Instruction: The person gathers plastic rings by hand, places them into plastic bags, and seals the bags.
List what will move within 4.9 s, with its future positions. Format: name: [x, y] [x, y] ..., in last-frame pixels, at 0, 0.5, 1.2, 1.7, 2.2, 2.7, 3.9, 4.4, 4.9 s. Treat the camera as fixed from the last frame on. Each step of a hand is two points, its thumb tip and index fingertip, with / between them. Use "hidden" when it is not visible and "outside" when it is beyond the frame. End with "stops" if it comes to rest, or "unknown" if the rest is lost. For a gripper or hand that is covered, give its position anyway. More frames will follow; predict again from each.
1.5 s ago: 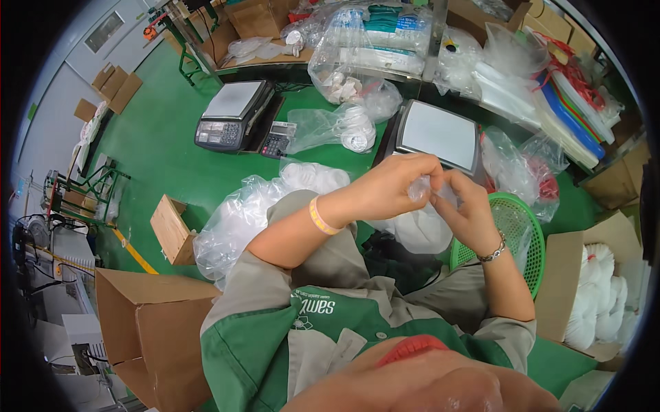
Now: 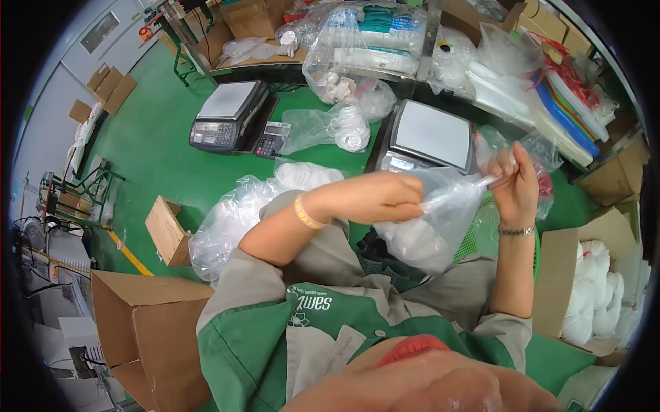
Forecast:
clear plastic bag full of white rings: [425, 225] [411, 200] [396, 233] [503, 188] hidden hidden hidden hidden [501, 407]
clear plastic bag with a small bundle of white rings: hidden hidden hidden hidden hidden [326, 158] [412, 169] [443, 204] [411, 163]
left hand: [418, 215]/[404, 210] [422, 197]/[437, 123] [435, 202]/[436, 187] [385, 189]/[401, 116] [277, 214]/[274, 211] [402, 144]/[392, 140] [342, 100]/[354, 88] [429, 166]/[435, 157] [350, 75]/[363, 69]
right hand: [514, 143]/[510, 153] [443, 184]/[442, 156] [394, 247]/[388, 201] [529, 189]/[529, 178] unknown

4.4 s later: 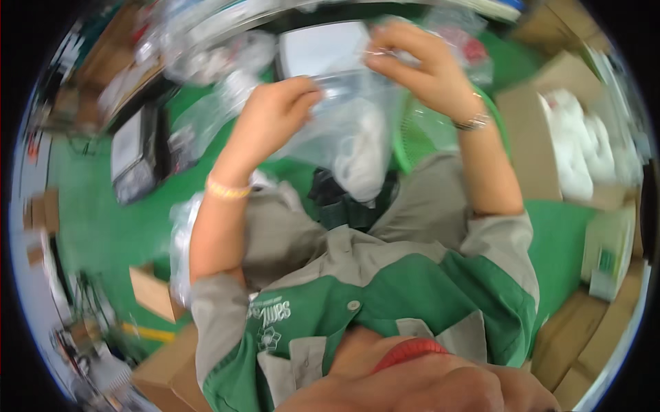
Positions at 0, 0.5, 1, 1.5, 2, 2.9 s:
clear plastic bag with a small bundle of white rings: [349, 134] [290, 109] [351, 106] [391, 152] [377, 196] [342, 162]
left hand: [311, 99]/[315, 85] [175, 71]/[188, 52] [174, 112]/[182, 96] [227, 153]/[274, 101] [329, 177]/[322, 138] [306, 147]/[297, 122]
right hand: [377, 63]/[373, 50] [351, 182]/[356, 161] [436, 44]/[441, 33] [421, 23]/[420, 39] [345, 166]/[339, 150] [336, 143]/[320, 118]

